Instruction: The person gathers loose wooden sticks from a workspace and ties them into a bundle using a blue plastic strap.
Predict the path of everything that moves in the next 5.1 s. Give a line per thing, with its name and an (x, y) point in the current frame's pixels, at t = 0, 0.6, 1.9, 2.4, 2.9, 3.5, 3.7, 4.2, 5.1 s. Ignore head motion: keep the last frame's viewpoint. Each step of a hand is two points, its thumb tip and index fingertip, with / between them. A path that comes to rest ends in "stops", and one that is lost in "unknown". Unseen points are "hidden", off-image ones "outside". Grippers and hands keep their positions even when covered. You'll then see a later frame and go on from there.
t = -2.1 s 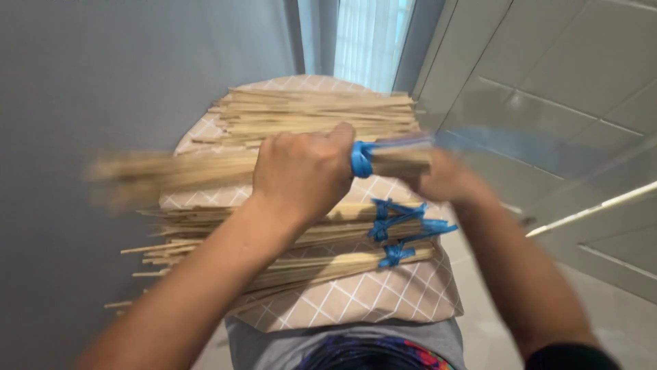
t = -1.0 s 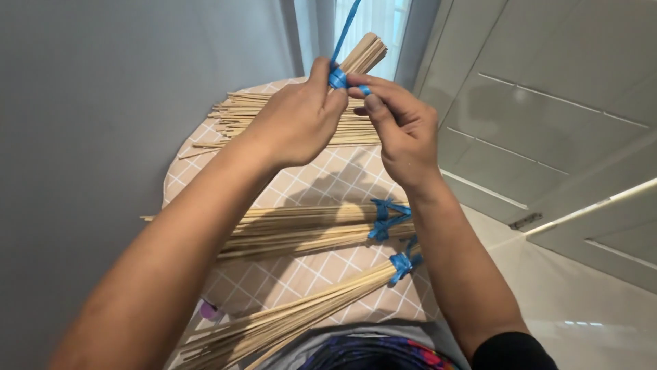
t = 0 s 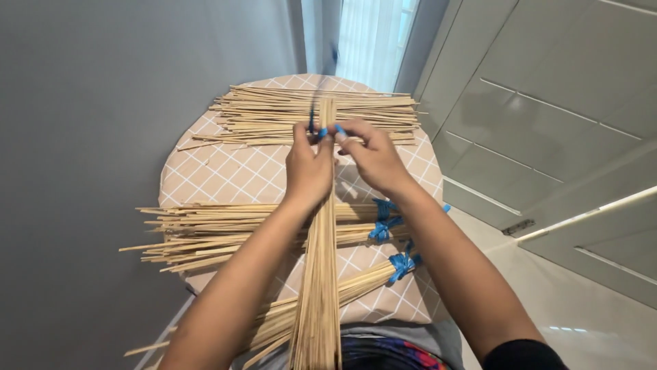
blue plastic strap: (325, 132) (319, 137) (325, 142) (331, 142) (328, 143) (327, 141) (323, 144) (313, 139) (311, 145)
left hand: (327, 137)/(319, 129) (311, 138)/(310, 131) (318, 142)/(321, 131) (322, 142)/(329, 136) (320, 146)/(327, 139) (322, 143)/(318, 146) (315, 139)/(319, 147) (308, 140)/(312, 144) (299, 141)/(302, 148)
right hand: (337, 137)/(330, 126) (320, 133)/(319, 121) (322, 126)/(324, 139) (322, 127)/(323, 129) (321, 128)/(324, 133) (334, 141)/(332, 118) (331, 143)/(328, 134) (320, 148)/(322, 144) (319, 152)/(326, 144)

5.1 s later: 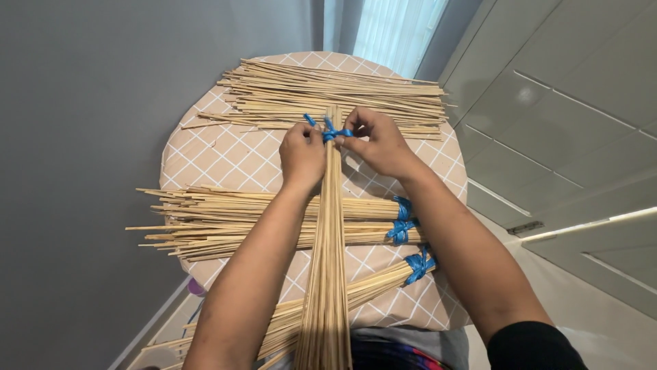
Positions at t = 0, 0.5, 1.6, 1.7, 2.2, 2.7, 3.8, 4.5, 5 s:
blue plastic strap: (330, 134) (323, 133) (336, 133) (336, 133) (343, 134) (346, 138) stops
left hand: (316, 128)/(318, 136) (303, 126)/(307, 133) (327, 125)/(332, 112) (328, 123)/(329, 109) (343, 129)/(341, 120) (353, 131)/(346, 119) (342, 133)/(352, 125) (342, 140)/(342, 131) (342, 141)/(345, 133)
right hand: (339, 142)/(347, 135) (351, 136)/(354, 148) (375, 99)/(348, 111) (377, 96)/(339, 111) (347, 127)/(354, 110) (347, 138)/(345, 109) (349, 124)/(352, 115) (346, 134)/(346, 122) (349, 132)/(349, 119)

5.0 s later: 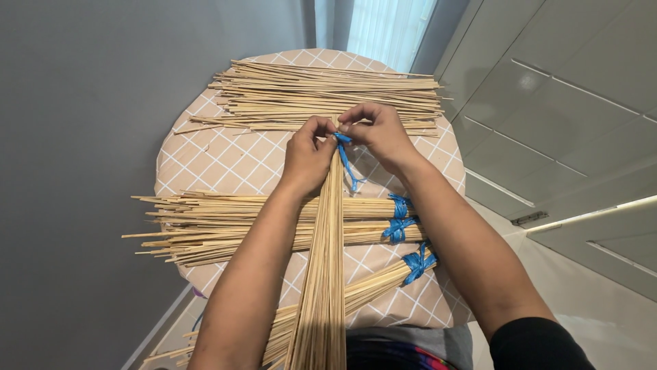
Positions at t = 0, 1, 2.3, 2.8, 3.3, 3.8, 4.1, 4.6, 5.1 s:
tied bundle of wooden sticks: (326, 247) (328, 247) (326, 247) (324, 247) (326, 248) (323, 248) (321, 239) (344, 162) (305, 179)
tied bundle of wooden sticks: (287, 322) (287, 322) (287, 322) (287, 322) (287, 322) (287, 322) (287, 322) (287, 322) (314, 316)
blue plastic strap: (341, 139) (339, 139) (331, 139) (330, 142) (332, 143) (327, 137) (345, 110) (458, 103) hidden
left hand: (333, 142)/(336, 134) (342, 145)/(344, 129) (310, 130)/(313, 130) (311, 132)/(315, 138) (313, 130)/(313, 139) (287, 113)/(301, 122) (262, 92)/(285, 95) (367, 216)/(341, 211) (360, 327)/(351, 291)
right hand: (340, 131)/(339, 118) (343, 133)/(339, 136) (344, 144)/(348, 146) (346, 148)/(344, 155) (350, 152)/(348, 157) (340, 161)/(318, 157) (352, 155)/(341, 141) (436, 154)/(441, 138) (378, 195)/(372, 171)

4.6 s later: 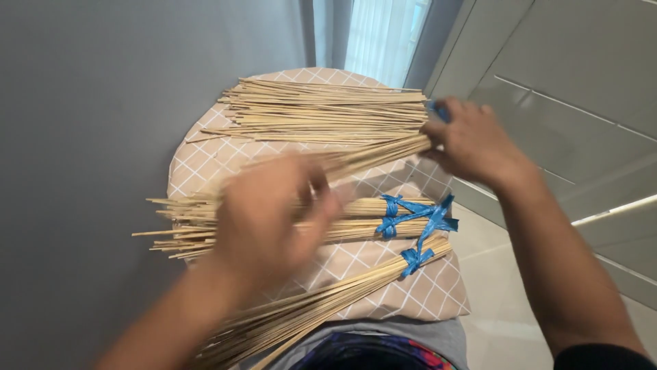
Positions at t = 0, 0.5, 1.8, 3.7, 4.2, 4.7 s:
tied bundle of wooden sticks: (339, 166) (305, 186) (309, 178) stops
tied bundle of wooden sticks: (313, 306) (310, 306) (295, 250) stops
blue plastic strap: (439, 111) hidden (390, 177) stops
blue plastic strap: (200, 304) (200, 304) (200, 304) hidden hidden (210, 278)
left hand: (347, 191)/(327, 189) (352, 315)/(344, 281) (249, 350)/(254, 354) unknown
right hand: (420, 155)/(425, 141) (368, 192)/(362, 171) (326, 274)/(310, 229) (346, 237)/(328, 218) (321, 246)/(319, 205) (322, 249)/(316, 195)

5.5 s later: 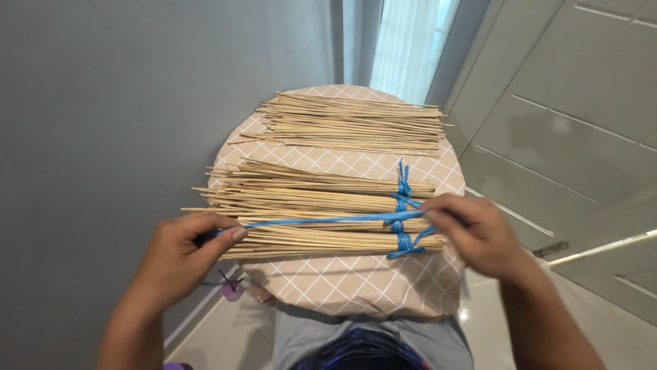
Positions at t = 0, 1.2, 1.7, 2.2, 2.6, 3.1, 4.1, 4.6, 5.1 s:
bunch of loose wooden sticks: (349, 123) (349, 123) (349, 123) (349, 123) (349, 123) (349, 123) (352, 131) (350, 138) (350, 138)
blue plastic strap: (328, 219) (364, 202) (361, 287) (325, 242) (354, 235) (338, 186) stops
left hand: (240, 233)/(241, 231) (191, 237)/(184, 233) (389, 329)/(381, 286) unknown
right hand: (430, 216)/(420, 212) (528, 201)/(513, 195) (474, 246)/(463, 243) (418, 217)/(409, 210) (390, 235)/(384, 234) (391, 150)/(390, 130) (351, 142)/(354, 100) (359, 147)/(351, 111) (361, 136)/(346, 119)

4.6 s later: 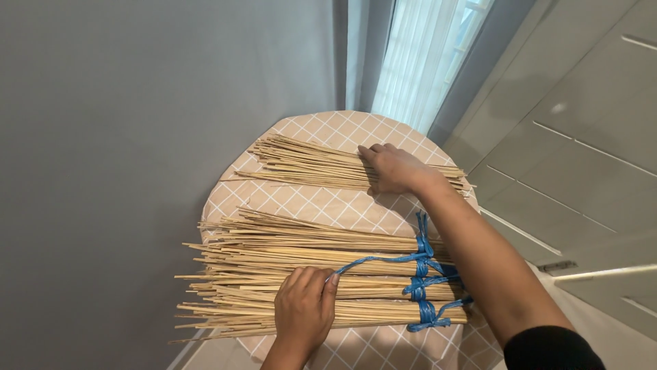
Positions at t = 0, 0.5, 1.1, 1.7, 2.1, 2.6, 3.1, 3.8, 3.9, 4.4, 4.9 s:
bunch of loose wooden sticks: (354, 169) (355, 171) (355, 176) (366, 168) (382, 149) (431, 67) (414, 96) (418, 107) (409, 102) (405, 107) (396, 111)
right hand: (370, 193)/(359, 150) (373, 185)/(354, 161) (368, 183)/(358, 173) (372, 174)/(366, 167) (381, 166)/(372, 165) (380, 79)/(393, 69) (357, 142)/(366, 151) (362, 141)/(366, 141) (357, 149)/(363, 147) (349, 159)/(351, 158) (343, 169)/(344, 167)

